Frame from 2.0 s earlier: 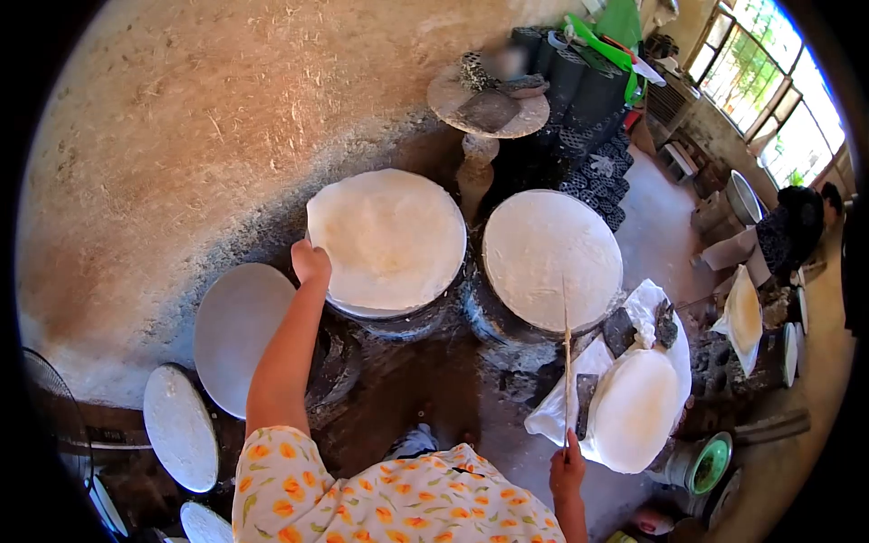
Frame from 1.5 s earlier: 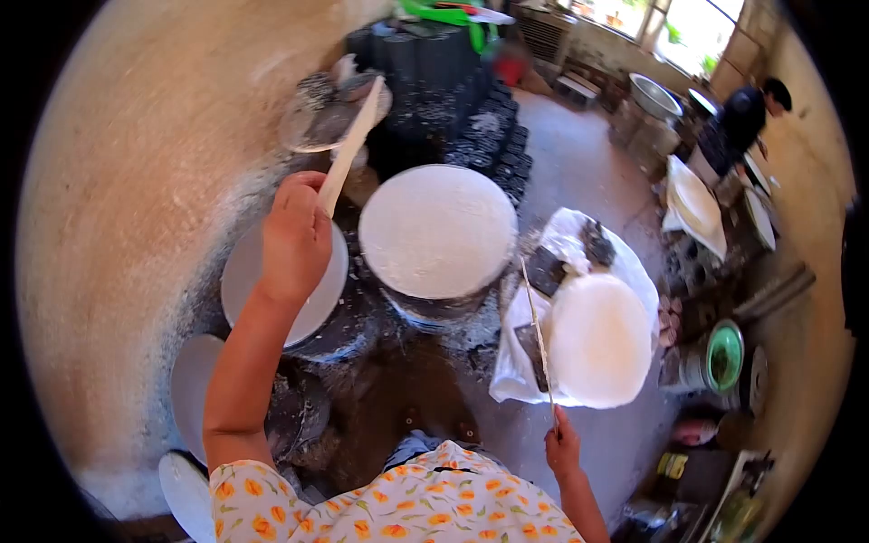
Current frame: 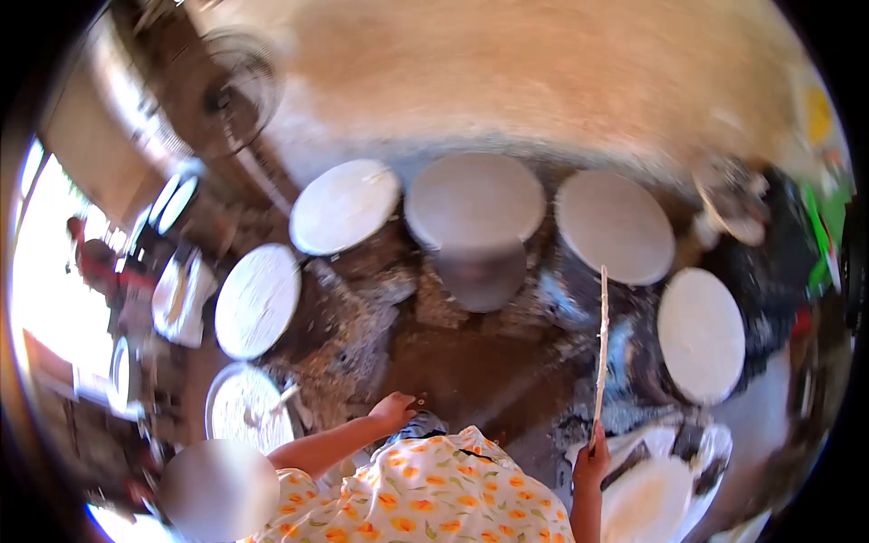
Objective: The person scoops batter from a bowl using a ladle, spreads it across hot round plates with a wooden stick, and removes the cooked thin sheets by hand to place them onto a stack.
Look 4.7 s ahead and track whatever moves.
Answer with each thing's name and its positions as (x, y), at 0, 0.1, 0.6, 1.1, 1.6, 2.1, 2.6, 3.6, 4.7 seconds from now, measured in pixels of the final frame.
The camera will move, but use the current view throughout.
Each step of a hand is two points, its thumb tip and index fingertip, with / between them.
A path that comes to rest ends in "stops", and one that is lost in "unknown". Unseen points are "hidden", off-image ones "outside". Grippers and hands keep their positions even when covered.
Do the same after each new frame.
flat wooden spreading stick: (603, 346) (555, 323) (348, 286) (308, 297) (309, 300) (283, 304) (266, 324) (418, 193) (525, 220)
metal ladle with wooden handle: (278, 403) (278, 403) (261, 405) (246, 430) (204, 417) (137, 428) (189, 452) (327, 170) (450, 85)
left hand: (414, 415)/(416, 399) (380, 424)/(380, 416) (282, 389)/(299, 386) (261, 433)/(259, 436) (218, 429)/(224, 426) (155, 452)/(160, 440) (205, 465)/(211, 461) (340, 222)/(342, 222) (431, 133)/(436, 112)
right hand: (590, 449)/(597, 425) (566, 428)/(567, 402) (400, 349)/(388, 327) (356, 351)/(342, 333) (363, 346)/(348, 332) (348, 337)/(330, 326) (329, 348)/(308, 339) (473, 277)/(458, 244) (528, 317)/(532, 289)

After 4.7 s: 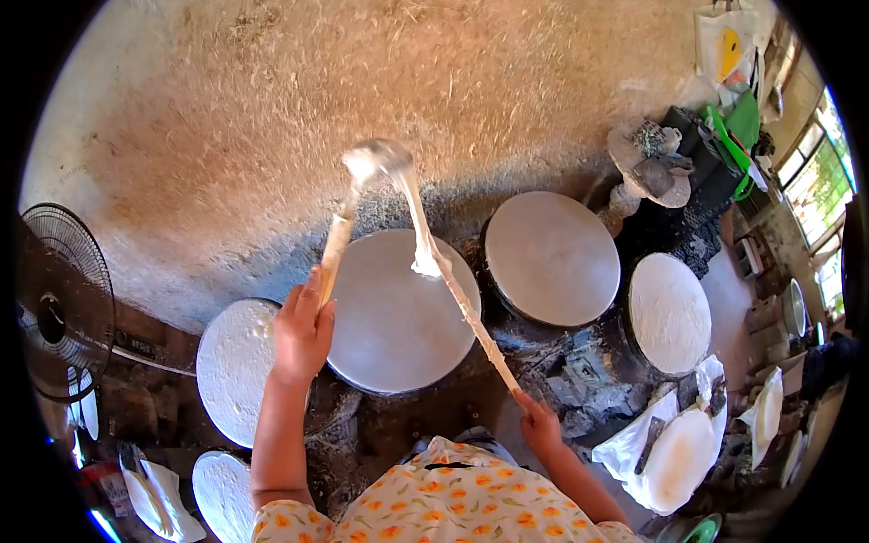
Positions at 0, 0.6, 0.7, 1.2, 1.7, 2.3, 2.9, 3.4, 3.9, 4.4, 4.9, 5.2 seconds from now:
flat wooden spreading stick: (470, 315) (408, 280) (410, 286) (388, 303) (386, 285) (369, 305) (395, 346) (402, 338) (413, 306) (415, 345) (411, 378) (423, 384)
metal ladle with wooden handle: (337, 244) (303, 303) (312, 315) (305, 328) (273, 325) (275, 344) (279, 372) (292, 381) (295, 396) (331, 407) (314, 450) (303, 476)
left hand: (326, 301)/(317, 267) (295, 350)/(309, 347) (306, 360)/(318, 359) (304, 371)/(314, 372) (272, 371)/(291, 360) (279, 388)/(291, 378) (291, 411)/(302, 403) (307, 420)/(316, 410) (309, 434)/(319, 415) (338, 452)/(349, 432) (323, 487)/(336, 470) (314, 512)/(326, 497)
right hand: (528, 417)/(520, 393) (450, 342)/(436, 315) (458, 355)/(445, 327) (433, 363)/(416, 337) (444, 356)/(427, 332) (445, 356)/(423, 335) (492, 357)/(463, 345) (503, 338)/(476, 329) (493, 331)/(468, 323) (513, 352)/(489, 340) (497, 426)/(475, 411) (487, 444)/(465, 429)

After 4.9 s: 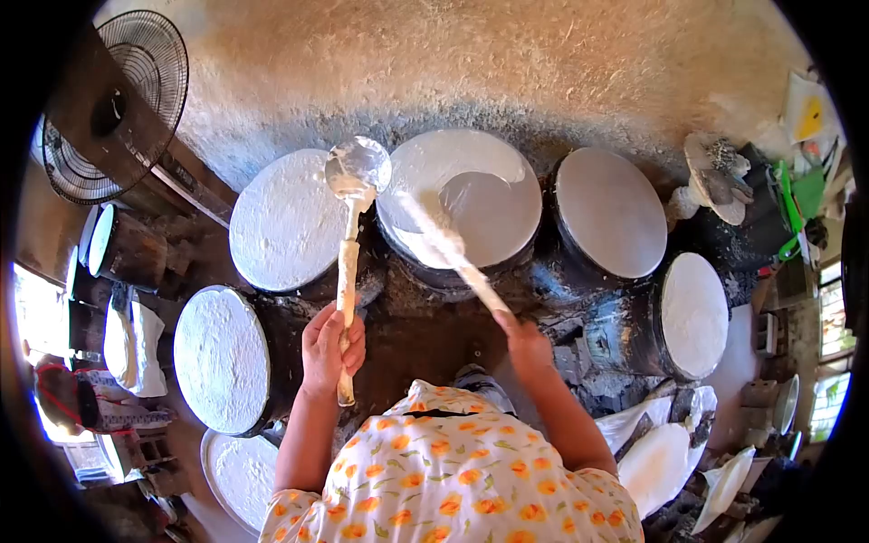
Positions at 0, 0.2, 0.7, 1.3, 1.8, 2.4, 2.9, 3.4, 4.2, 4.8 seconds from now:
flat wooden spreading stick: (455, 258) (467, 263) (518, 250) (517, 229) (514, 175) (533, 195) (481, 222) (479, 227) (467, 197) (508, 257)
metal ladle with wooden handle: (348, 266) (320, 296) (340, 294) (385, 245) (405, 226) (395, 218) (402, 233) (396, 226) (371, 280) (395, 277)
left hand: (337, 311)/(358, 300) (311, 342)/(331, 331) (329, 341)/(347, 333) (368, 291)/(388, 284) (392, 272)/(407, 267) (377, 263)/(398, 260) (387, 270)/(400, 276) (389, 251)/(392, 267) (349, 315)/(376, 310) (394, 310)/(395, 323)
right hand: (517, 338)/(503, 312) (504, 349)/(491, 322) (534, 341)/(531, 313) (538, 310)/(533, 285) (547, 242)/(539, 222) (555, 274)/(550, 243) (520, 301)/(510, 272) (536, 288)/(519, 262) (532, 309)/(519, 276) (533, 354)/(531, 321)

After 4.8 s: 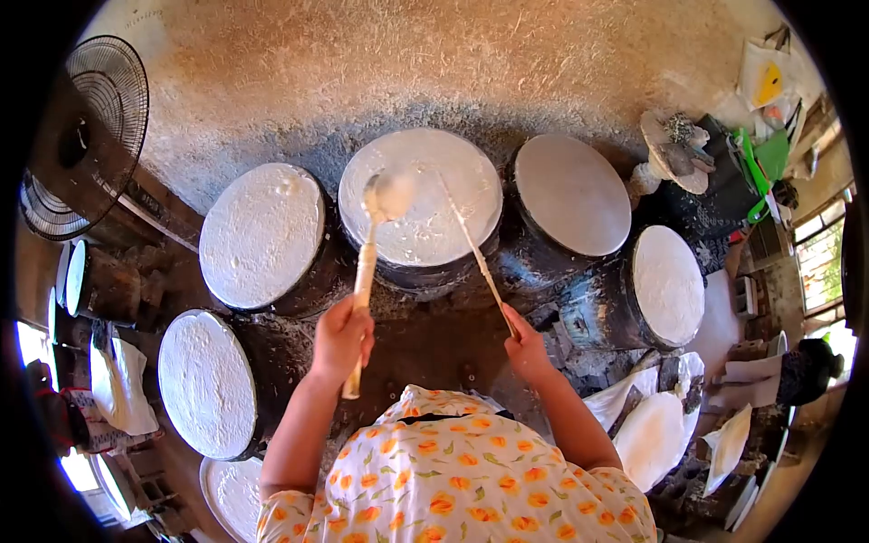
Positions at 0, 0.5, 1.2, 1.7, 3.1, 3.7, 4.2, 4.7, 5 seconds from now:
flat wooden spreading stick: (474, 248) (458, 247) (461, 221) (526, 236) (486, 280) (468, 274) (434, 269) (289, 335) (231, 405)
metal ladle with wooden handle: (364, 278) (408, 265) (367, 293) (471, 253) (445, 302) (390, 289) outside (306, 526) (289, 521)
left hand: (366, 311)/(369, 323) (415, 293)/(416, 295) (346, 328)/(370, 317) (469, 287)/(471, 297) (436, 322)/(446, 325) (373, 374)/(406, 339) outside (300, 528)/(302, 530) (283, 521)/(285, 522)
right hand: (510, 340)/(504, 308) (497, 322)/(488, 290) (495, 315)/(491, 283) (547, 323)/(545, 293) (531, 358)/(521, 330) (535, 344)/(522, 320) (506, 330)/(489, 307) (389, 389)/(360, 369) (318, 419)/(285, 415)

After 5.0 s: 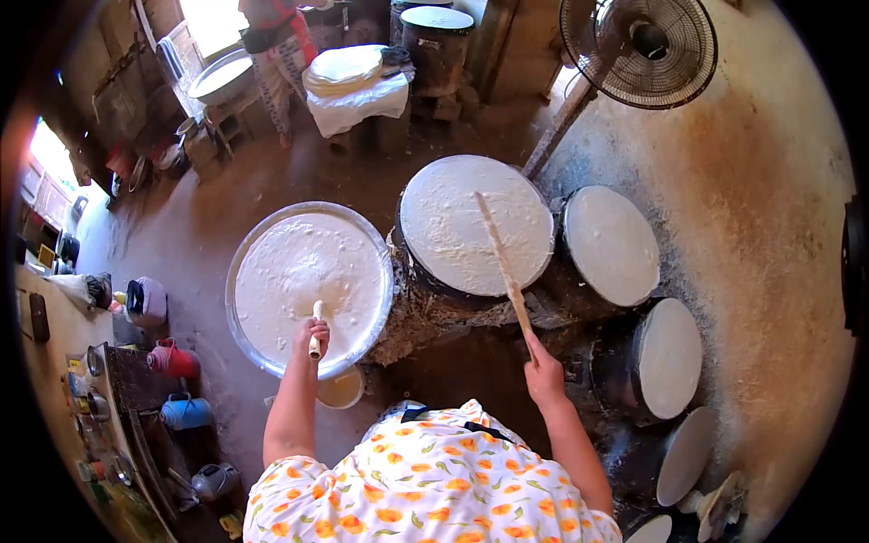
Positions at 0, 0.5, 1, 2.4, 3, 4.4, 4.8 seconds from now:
flat wooden spreading stick: (505, 269) (500, 271) (491, 302) (577, 302) (698, 465) (696, 479) (681, 489)
metal ladle with wooden handle: (316, 326) (298, 349) (216, 382) (523, 268) (731, 438) (748, 437) (733, 429)
left hand: (313, 318)/(313, 321) (288, 368)/(307, 363) (219, 437)/(234, 411) (503, 300)/(500, 310) (716, 446)/(714, 449) (741, 431)/(738, 437) (725, 425)/(723, 430)
right hand: (534, 363)/(529, 333) (532, 350)/(523, 321) (539, 385)/(527, 364) (586, 418)/(593, 394) (646, 511)/(668, 500) (662, 495)/(675, 491) (645, 499)/(658, 497)

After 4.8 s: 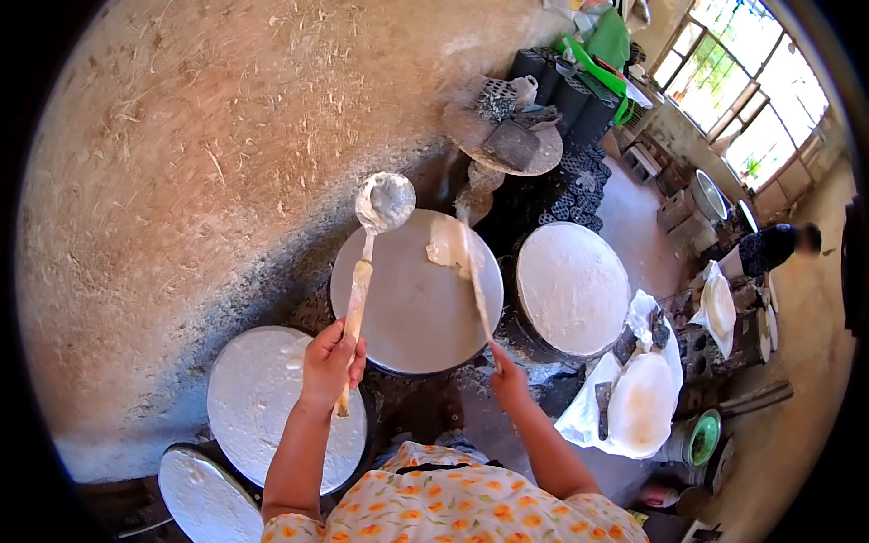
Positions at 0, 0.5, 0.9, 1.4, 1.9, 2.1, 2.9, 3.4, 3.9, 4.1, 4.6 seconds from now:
flat wooden spreading stick: (477, 282) (423, 297) (407, 304) (400, 306) (427, 280) (408, 302) (434, 329) (463, 293) (426, 358) (430, 369) (429, 374)
metal ladle with wooden handle: (360, 288) (337, 296) (323, 298) (308, 315) (310, 326) (314, 339) (332, 373) (360, 379) (358, 390) (329, 417) (317, 443)
left hand: (352, 337)/(364, 330) (333, 345)/(345, 336) (326, 346)/(336, 341) (316, 361)/(326, 361) (324, 376)/(335, 378) (329, 387)/(342, 391) (355, 416)/(370, 417) (382, 422)/(393, 419) (369, 436)/(382, 439) (340, 459)/(354, 463) (327, 480)/(340, 485)
right hand: (496, 372)/(492, 342) (478, 363)/(465, 335) (464, 366)/(443, 339) (479, 360)/(457, 339) (492, 332)/(472, 309) (491, 344)/(463, 326) (523, 335)/(496, 328) (523, 327)/(501, 312) (506, 409)/(492, 394) (498, 431)/(478, 414) (485, 445)/(468, 423)

